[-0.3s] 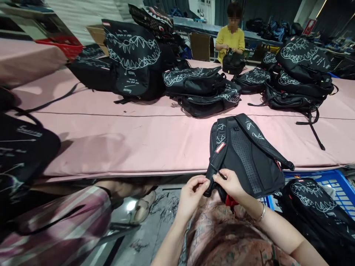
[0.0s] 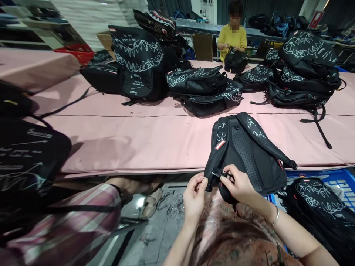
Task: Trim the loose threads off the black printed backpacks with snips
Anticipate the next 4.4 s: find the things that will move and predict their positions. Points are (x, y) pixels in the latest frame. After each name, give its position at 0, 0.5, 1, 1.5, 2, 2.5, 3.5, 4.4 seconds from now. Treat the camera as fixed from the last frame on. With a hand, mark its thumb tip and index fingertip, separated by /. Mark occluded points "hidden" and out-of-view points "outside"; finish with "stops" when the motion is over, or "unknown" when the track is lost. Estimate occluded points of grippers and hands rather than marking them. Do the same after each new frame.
red-handled thread snips: (226, 176) (225, 183) (229, 171) (226, 167) (221, 157) (229, 167) (219, 169) (224, 173)
left hand: (206, 179)/(207, 180) (210, 180)/(211, 182) (198, 187)/(204, 177) (217, 181)/(202, 169) (216, 177)/(207, 169) (209, 182)/(212, 177) (214, 182)/(214, 179) (211, 182)/(211, 181)
right hand: (223, 178)/(223, 174) (222, 187)/(227, 186) (221, 174)/(223, 172) (216, 166)/(221, 173) (217, 159)/(222, 163) (227, 169)/(226, 166) (209, 170)/(215, 174) (222, 176)/(220, 173)

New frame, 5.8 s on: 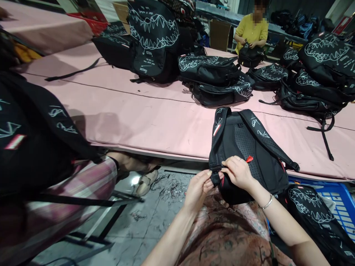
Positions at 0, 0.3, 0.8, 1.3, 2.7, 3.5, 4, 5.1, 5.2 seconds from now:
red-handled thread snips: (225, 166) (226, 166) (224, 160) (221, 160) (230, 184) (234, 178) (237, 174) stops
left hand: (214, 173)/(215, 171) (214, 173)/(215, 171) (210, 174)/(211, 176) (203, 173)/(203, 168) (217, 174)/(215, 175) (220, 173)/(221, 174) stops
right hand: (223, 169)/(222, 167) (226, 165)/(224, 166) (214, 162)/(221, 167) (213, 161)/(219, 167) (230, 178)/(222, 180) (230, 173)/(227, 174) (236, 176)/(235, 173) (233, 175)/(238, 179) (235, 174)/(239, 179)

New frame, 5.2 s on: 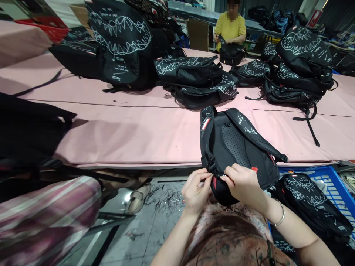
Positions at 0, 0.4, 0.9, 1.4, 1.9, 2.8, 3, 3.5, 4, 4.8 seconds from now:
red-handled thread snips: (225, 176) (219, 163) (203, 156) (200, 159) (212, 169) (216, 169) (214, 169) (209, 174) (214, 173) (217, 178)
left hand: (209, 175)/(211, 176) (206, 174)/(205, 173) (199, 175)/(197, 169) (195, 170)/(196, 170) (201, 174)/(199, 178) (208, 179)/(205, 177) (205, 177)/(202, 175) (200, 175)/(195, 174) (202, 177)/(198, 173) (182, 181)/(182, 176)
right hand: (223, 175)/(228, 180) (212, 166)/(212, 163) (192, 161)/(200, 166) (195, 161)/(200, 167) (205, 173)/(203, 170) (207, 170)/(209, 174) (206, 169)/(206, 173) (205, 174)/(202, 174) (207, 171)/(206, 175) (210, 178)/(207, 182)

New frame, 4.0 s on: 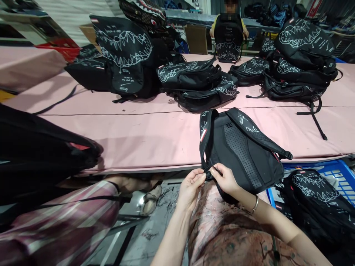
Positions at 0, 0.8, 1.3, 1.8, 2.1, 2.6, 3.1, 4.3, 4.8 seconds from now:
red-handled thread snips: (218, 171) (222, 176) (226, 190) (226, 187) (230, 189) (223, 195) (223, 195) (234, 169) (231, 176)
left hand: (207, 176)/(203, 172) (189, 181)/(188, 176) (202, 179)/(205, 178) (121, 261)/(119, 263) (193, 202)/(200, 198) (206, 195)/(212, 191) (208, 192)/(214, 188) (206, 189)/(212, 192) (212, 188)/(212, 185)
right hand: (211, 170)/(211, 174) (215, 176)/(212, 180) (217, 188)/(217, 194) (219, 186)/(218, 192) (226, 184)/(224, 180) (222, 199)/(218, 194) (222, 197)/(218, 196) (223, 171)/(229, 176) (227, 177)/(225, 172)

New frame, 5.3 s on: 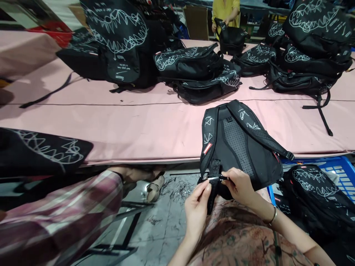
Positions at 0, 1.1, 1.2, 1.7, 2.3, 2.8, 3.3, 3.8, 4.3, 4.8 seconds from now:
black printed backpack: (240, 147) (235, 150) (235, 150) (231, 152) (226, 155) (223, 158) (223, 157) (221, 158) (222, 158) (213, 160)
red-handled thread snips: (222, 178) (231, 158) (229, 155) (216, 152) (224, 149) (226, 154) (223, 154) (222, 153) (218, 149) (210, 139)
left hand: (211, 187)/(211, 182) (206, 157)/(210, 150) (206, 154)/(208, 146) (206, 149)/(209, 149) (186, 149)/(196, 152) (201, 156)/(205, 150) (205, 158)/(207, 152) (204, 160)/(207, 152) (204, 161)/(208, 152) (193, 166)/(197, 159)
right hand: (224, 180)/(221, 176) (228, 159)/(229, 158) (226, 156)/(228, 156) (217, 151)/(218, 150) (221, 147)/(223, 148) (218, 150)/(224, 154) (216, 152)/(220, 154) (215, 151)/(219, 153) (209, 150)/(214, 151) (206, 146)/(211, 141)

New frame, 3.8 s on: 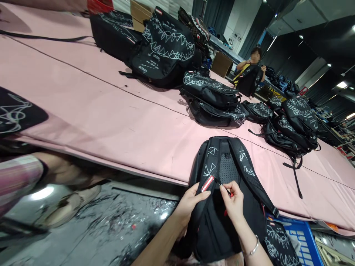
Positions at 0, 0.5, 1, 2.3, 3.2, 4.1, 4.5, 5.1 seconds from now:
black printed backpack: (227, 197) (225, 198) (221, 198) (214, 191) (215, 191) (215, 195) (217, 197) (221, 195)
red-handled thread snips: (228, 191) (225, 186) (222, 172) (214, 165) (214, 166) (208, 170) (208, 173) (218, 164)
left hand: (210, 194)/(211, 185) (207, 196)/(209, 185) (198, 199)/(201, 190) (190, 194)/(192, 188) (190, 196)/(193, 188) (195, 194)/(197, 187) (198, 193)/(200, 185) (195, 191)/(199, 185)
right hand: (222, 187)/(223, 191) (217, 184)/(220, 186) (216, 179)/(220, 175) (209, 172)/(212, 169) (209, 173)/(211, 170) (203, 180)/(206, 175) (202, 181)/(206, 177) (213, 168)/(214, 164)

